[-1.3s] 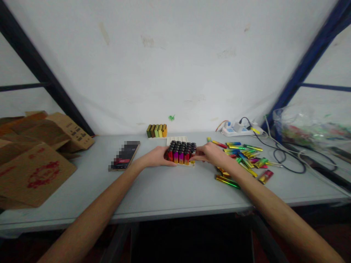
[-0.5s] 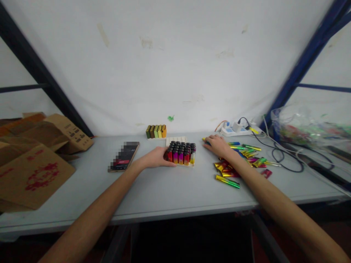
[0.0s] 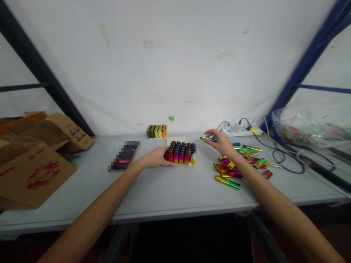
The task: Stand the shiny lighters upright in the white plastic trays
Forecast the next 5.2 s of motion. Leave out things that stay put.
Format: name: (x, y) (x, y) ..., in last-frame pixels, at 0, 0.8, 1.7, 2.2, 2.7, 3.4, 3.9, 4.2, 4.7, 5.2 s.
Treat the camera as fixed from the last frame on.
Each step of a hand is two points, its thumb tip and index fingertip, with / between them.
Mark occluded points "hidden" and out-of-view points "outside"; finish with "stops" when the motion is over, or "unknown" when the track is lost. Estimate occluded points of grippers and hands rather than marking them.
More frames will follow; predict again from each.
white tray filled with shiny lighters: (182, 155) (182, 155) (182, 155) (182, 155) (182, 155) (181, 155) (192, 148) (195, 147) (199, 145) (183, 137)
white plastic slotted tray: (177, 140) (177, 140) (177, 140) (177, 140) (177, 140) (177, 140) (177, 140) (177, 139) (173, 148) (188, 155)
blue and gold lighter: (208, 139) (203, 141) (202, 145) (197, 151) (194, 157) (192, 158) (204, 149) (206, 147) (210, 147) (191, 137)
left hand: (176, 166)/(174, 156) (177, 166)/(174, 155) (176, 166)/(175, 155) (177, 166)/(175, 155) (176, 166)/(175, 155) (176, 166)/(175, 155) (189, 159)/(180, 151) (190, 157)/(182, 143) (167, 161)/(169, 154) (178, 163)/(183, 161)
right hand: (203, 140)/(205, 135) (199, 140)/(197, 144) (193, 144)/(202, 152) (195, 147)/(196, 149) (193, 158)/(194, 153) (190, 160)/(187, 152) (199, 158)/(197, 132) (199, 156)/(200, 129) (202, 156)/(204, 129) (186, 146)/(188, 123)

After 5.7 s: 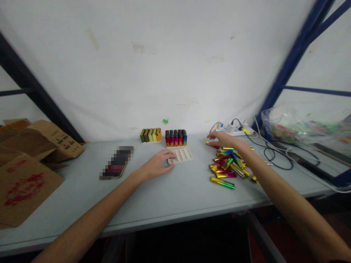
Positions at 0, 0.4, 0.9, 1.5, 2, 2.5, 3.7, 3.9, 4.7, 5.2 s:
white plastic slotted tray: (180, 156) (179, 156) (180, 156) (183, 159) (186, 159) (186, 159) (188, 162) (188, 160) (186, 159) (184, 158)
red and gold lighter: (213, 145) (205, 139) (192, 142) (193, 141) (196, 141) (196, 142) (178, 152) stops
blue and gold lighter: hidden hidden hidden hidden hidden hidden hidden hidden (208, 148) (196, 144)
left hand: (174, 164)/(177, 160) (173, 164)/(175, 157) (175, 166)/(170, 154) (177, 171)/(174, 154) (181, 169)/(176, 155) (181, 169)/(177, 155) (182, 171)/(179, 157) (181, 169)/(177, 156) stops
right hand: (209, 143)/(207, 139) (204, 142)/(203, 141) (190, 144)/(192, 140) (188, 141)/(191, 146) (191, 140)/(196, 149) (189, 140)/(195, 150) (181, 149)/(181, 147) (211, 138)/(209, 138) (211, 152)/(210, 150) (194, 145)/(198, 148)

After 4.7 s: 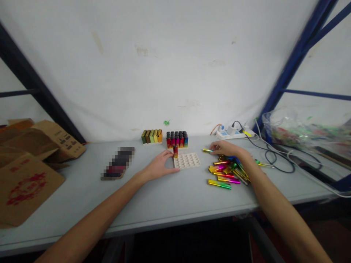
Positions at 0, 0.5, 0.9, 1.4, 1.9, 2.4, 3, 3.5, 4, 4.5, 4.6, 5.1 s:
blue and gold lighter: (209, 150) (198, 146) (194, 145) (195, 146) (191, 145) (181, 154) (171, 153) stops
pile of shiny multicolored lighters: (230, 169) (230, 169) (230, 169) (230, 169) (230, 169) (230, 169) (230, 169) (236, 166) (225, 166) (222, 163) stops
magenta and gold lighter: hidden hidden hidden hidden hidden hidden hidden hidden (209, 167) (203, 174) (196, 171) (196, 171)
green and gold lighter: (219, 184) (219, 184) (219, 184) (219, 184) (219, 184) (219, 184) (219, 184) (219, 184) (220, 185) (215, 182) (212, 178) (207, 179)
left hand: (180, 170)/(177, 157) (180, 170)/(177, 157) (180, 170)/(178, 157) (182, 171)/(178, 157) (182, 171)/(179, 158) (183, 171)/(179, 158) (182, 171)/(179, 158) (174, 167)/(171, 156) stops
right hand: (212, 154)/(211, 152) (195, 147)/(199, 150) (192, 147)/(190, 146) (190, 145)/(197, 154) (188, 145)/(189, 151) (180, 154)/(183, 155) (183, 155)/(187, 155) (252, 173)/(250, 158) (230, 162)/(230, 152) (216, 186)/(213, 164) (211, 182)/(209, 162) (210, 149)/(209, 149)

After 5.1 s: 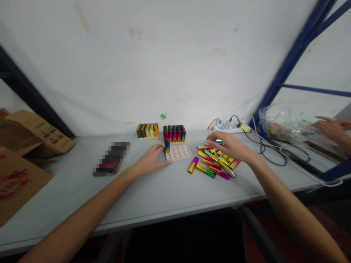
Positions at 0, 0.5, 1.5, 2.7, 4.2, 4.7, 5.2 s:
red and gold lighter: (212, 164) (209, 163) (189, 141) (182, 151) (172, 150) stops
magenta and gold lighter: (193, 165) (193, 165) (193, 165) (193, 165) (187, 145) (190, 144) (193, 142)
right hand: (208, 144)/(206, 143) (210, 167)/(214, 168) (184, 140)/(186, 145) (177, 145)/(181, 150) (187, 148)/(184, 147) (185, 141)/(189, 149) (184, 141)/(192, 149)

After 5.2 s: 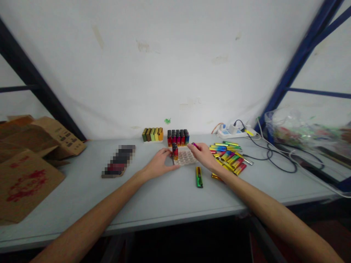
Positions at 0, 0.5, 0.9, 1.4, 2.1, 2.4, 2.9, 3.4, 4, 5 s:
magenta and gold lighter: (196, 146) (194, 144) (181, 155) (177, 156) (178, 156) (178, 156) (178, 156) (178, 156) (178, 156) hidden
green and gold lighter: (199, 177) (199, 177) (199, 177) (199, 177) (198, 178) (193, 165) (193, 147) (197, 147) (181, 158) (177, 161)
right hand: (188, 145)/(196, 153) (188, 143)/(190, 149) (182, 150)/(186, 155) (177, 158)/(182, 157) (200, 187)/(195, 182) (190, 169)/(190, 164) (188, 148)/(188, 147) (190, 146)/(197, 154) (181, 153)/(184, 156) (206, 153)/(206, 152)

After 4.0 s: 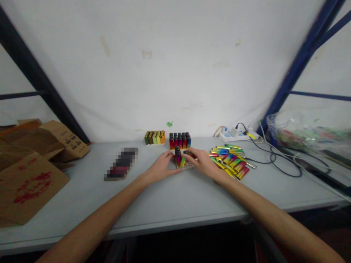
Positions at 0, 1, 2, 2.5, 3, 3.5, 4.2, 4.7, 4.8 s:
red and gold lighter: hidden (209, 154) (197, 148) (195, 150) (196, 148) (188, 153) (184, 154) stops
blue and gold lighter: hidden hidden hidden hidden hidden hidden hidden (213, 148) (212, 141)
right hand: (182, 156)/(186, 159) (207, 156)/(208, 155) (193, 145)/(193, 151) (193, 141)/(196, 155) (195, 140)/(192, 152) (186, 149)/(187, 148) (192, 151)/(189, 146) (214, 148)/(213, 149) (211, 143)/(209, 143)

